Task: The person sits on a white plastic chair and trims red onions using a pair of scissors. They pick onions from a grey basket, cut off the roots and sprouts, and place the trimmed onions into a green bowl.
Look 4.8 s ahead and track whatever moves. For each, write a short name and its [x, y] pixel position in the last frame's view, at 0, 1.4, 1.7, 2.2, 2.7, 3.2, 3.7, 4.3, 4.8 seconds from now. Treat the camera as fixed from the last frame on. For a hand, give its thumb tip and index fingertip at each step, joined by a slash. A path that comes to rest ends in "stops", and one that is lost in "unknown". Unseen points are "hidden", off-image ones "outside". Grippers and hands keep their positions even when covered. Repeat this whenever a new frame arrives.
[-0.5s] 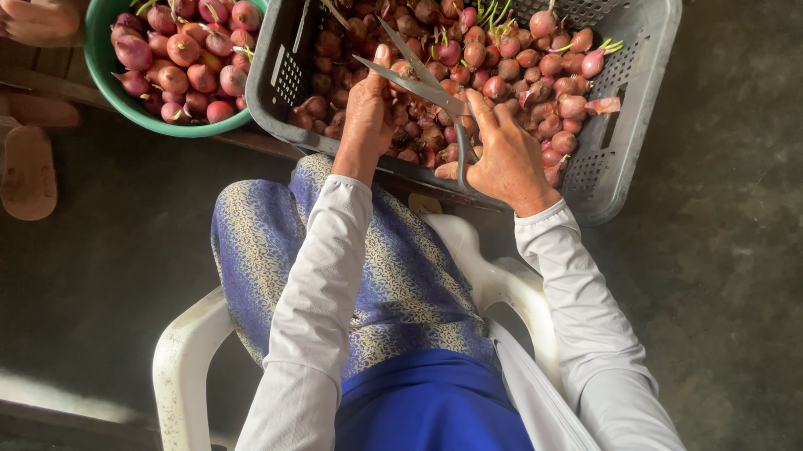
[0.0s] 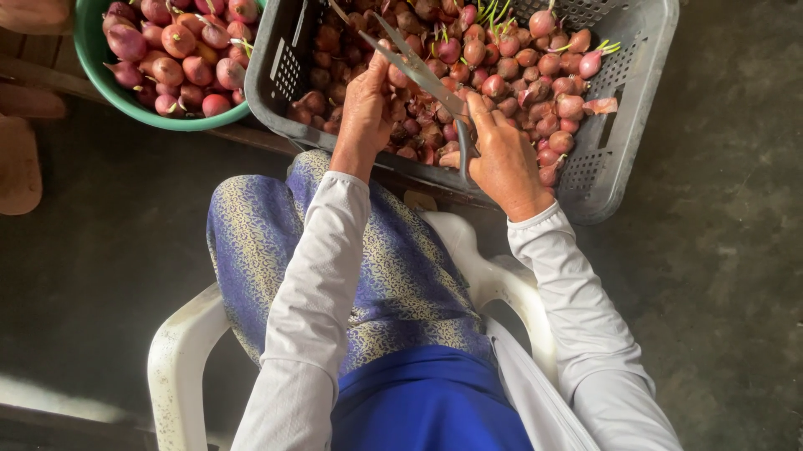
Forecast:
grey-handled metal scissors: [447, 99] [454, 83] [449, 93] [454, 93] [455, 96] [459, 95] [456, 94] [473, 77] [456, 95]
small red onion: [399, 74] [404, 60] [403, 58] [403, 64] [404, 61] [408, 68] [402, 57] stops
left hand: [384, 47]/[399, 82] [395, 59]/[398, 43] [394, 63]/[395, 42] [394, 62]/[393, 46] [393, 61]/[399, 65] [396, 54]/[402, 60] [395, 64]/[399, 51] [395, 59]/[395, 42] [402, 70]/[397, 45]
right hand: [442, 164]/[467, 90] [441, 148]/[470, 96] [449, 139]/[467, 94] [460, 122]/[474, 95] [458, 134]/[470, 93] [451, 136]/[472, 95] [464, 128]/[476, 92] [447, 141]/[485, 93] [462, 130]/[476, 97]

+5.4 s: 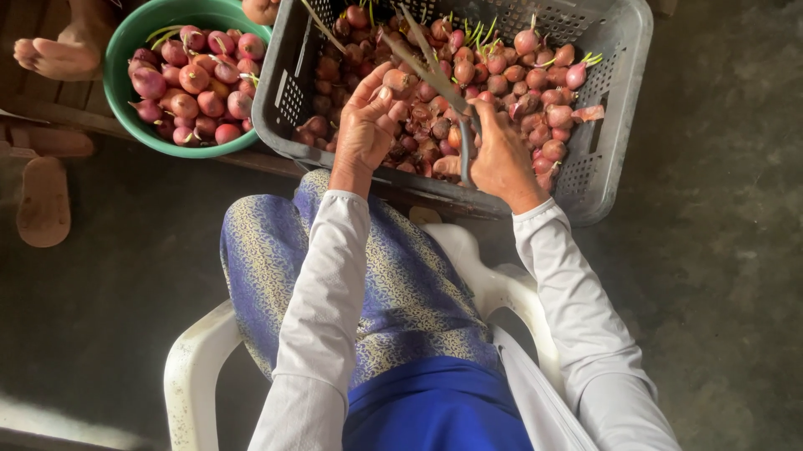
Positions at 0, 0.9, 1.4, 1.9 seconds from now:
right hand: [437, 160]/[469, 100] [466, 143]/[466, 107] [450, 139]/[457, 107] [456, 135]/[460, 107]

